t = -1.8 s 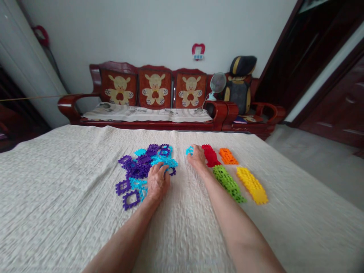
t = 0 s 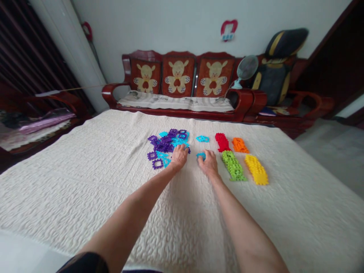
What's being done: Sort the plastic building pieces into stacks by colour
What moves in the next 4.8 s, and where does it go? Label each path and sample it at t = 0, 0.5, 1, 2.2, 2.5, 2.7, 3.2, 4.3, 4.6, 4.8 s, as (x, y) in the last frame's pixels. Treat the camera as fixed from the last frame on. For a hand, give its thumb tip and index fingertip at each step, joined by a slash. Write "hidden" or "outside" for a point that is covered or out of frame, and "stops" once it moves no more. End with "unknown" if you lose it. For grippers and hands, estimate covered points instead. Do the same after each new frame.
light blue square piece: (201, 156) (200, 157) (201, 157) (199, 138) (198, 138) (202, 135) (202, 137) (205, 138) stops
left hand: (186, 152)/(189, 152) (184, 155)/(186, 153) (189, 164)/(195, 164) (189, 153)/(192, 154) (189, 154)/(192, 155) (189, 153)/(192, 155) (189, 153)/(193, 155) (198, 140)/(200, 137) (205, 136)/(204, 133) (201, 136)/(201, 132)
right hand: (201, 157)/(202, 151) (199, 159)/(200, 153) (200, 159)/(200, 152) (199, 139)/(199, 135) (198, 141)/(198, 137) (202, 137)/(202, 133) (202, 139)/(203, 136) (206, 160)/(204, 155) (209, 158)/(207, 149) (208, 147)/(209, 139)

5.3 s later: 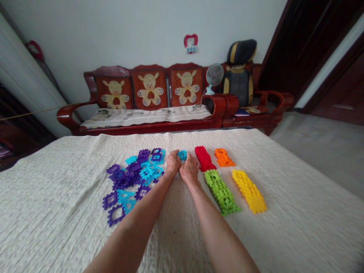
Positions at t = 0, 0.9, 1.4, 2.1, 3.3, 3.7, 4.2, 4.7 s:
light blue square piece: hidden hidden (157, 173) (177, 179) (180, 155) stops
light blue square piece: hidden (159, 160) (159, 160) (159, 160) (159, 160) (159, 160) (158, 160) (169, 165)
left hand: (177, 155)/(180, 150) (151, 161)/(152, 160) (139, 186)/(143, 179) (142, 193)/(146, 184) stops
right hand: (186, 162)/(186, 155) (185, 163)/(184, 154) (162, 176)/(160, 166) (182, 170)/(180, 173) (178, 157)/(185, 152) (179, 157)/(186, 150) (162, 165)/(158, 162) (173, 158)/(171, 161)

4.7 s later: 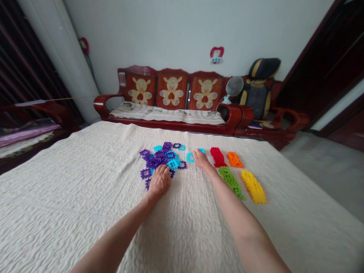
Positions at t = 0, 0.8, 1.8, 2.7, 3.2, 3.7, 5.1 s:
light blue square piece: (191, 157) (199, 162) (200, 151) hidden hidden hidden hidden
light blue square piece: (174, 163) (174, 163) (173, 164) (200, 152) stops
light blue square piece: (182, 147) (182, 147) (182, 147) (182, 147) (182, 147) hidden (193, 174)
right hand: (193, 152)/(191, 155) (198, 164)/(202, 160) (174, 168)/(174, 160) (197, 156)/(199, 152) (196, 153)/(196, 148) unknown

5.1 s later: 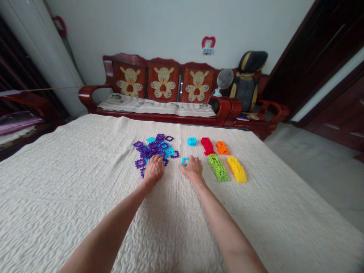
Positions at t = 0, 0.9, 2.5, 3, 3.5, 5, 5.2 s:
light blue square piece: (185, 162) (192, 139) (193, 141) (193, 141) (193, 141) hidden hidden
light blue square piece: (169, 152) (169, 152) (183, 158) (187, 157) (191, 159) (193, 142) (192, 143)
purple square frame piece: (175, 154) (175, 154) (182, 164) (184, 164) (179, 165) stops
right hand: (182, 164)/(188, 159) (191, 141)/(194, 137) (187, 158)/(184, 156) (192, 157)/(189, 155) (196, 156)/(193, 153) (192, 147)/(194, 138) (191, 147)/(193, 139)

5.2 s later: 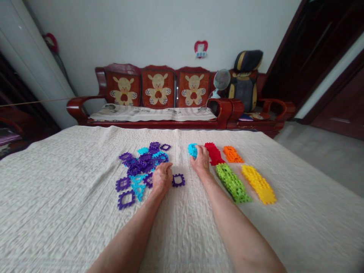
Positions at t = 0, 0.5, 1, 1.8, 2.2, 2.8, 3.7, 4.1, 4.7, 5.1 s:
light blue square piece: hidden hidden hidden (157, 157) (171, 157) (172, 171) (192, 168) (192, 168) (196, 153) (195, 153)
left hand: (167, 168)/(172, 165) (167, 168)/(172, 164) (157, 153)/(160, 149) (153, 159)/(158, 155) (169, 159)/(172, 154) (159, 173)/(164, 169) stops
right hand: (193, 156)/(194, 146) (189, 155)/(188, 147) (180, 163)/(173, 162) (180, 163)/(175, 162) (181, 158)/(177, 155) (179, 160)/(177, 164) (194, 173)/(189, 160) (189, 170)/(193, 164) (193, 156)/(198, 148) (192, 156)/(199, 147)

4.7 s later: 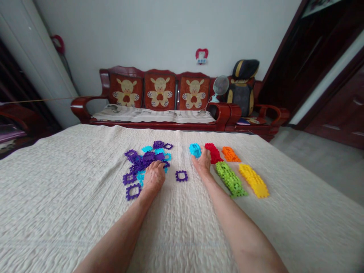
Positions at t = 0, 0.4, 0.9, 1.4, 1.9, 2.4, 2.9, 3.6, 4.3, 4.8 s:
light blue solid piece: (147, 149) (147, 149) (147, 149) (147, 146) (148, 144) (161, 149) (163, 152) (174, 155) (182, 159) (182, 159)
light blue square piece: (167, 156) (167, 156) (167, 156) (167, 156) (167, 156) (167, 156) (167, 156) (177, 163) (180, 168) (174, 168)
left hand: (162, 168)/(166, 165) (162, 168)/(166, 165) (162, 168)/(166, 166) (151, 148)/(151, 147) (150, 147)/(147, 142) (164, 152)/(161, 148) (164, 161)/(164, 149) (170, 161)/(173, 155) (154, 177)/(157, 171) (165, 170)/(170, 167)
right hand: (194, 155)/(199, 147) (194, 155)/(200, 147) (198, 170)/(197, 167) (197, 171)/(197, 170) (198, 171)/(197, 171) (198, 171)/(197, 170) (197, 171)/(197, 170) (198, 171)/(197, 171) (191, 174)/(188, 173) (178, 173)/(173, 168)

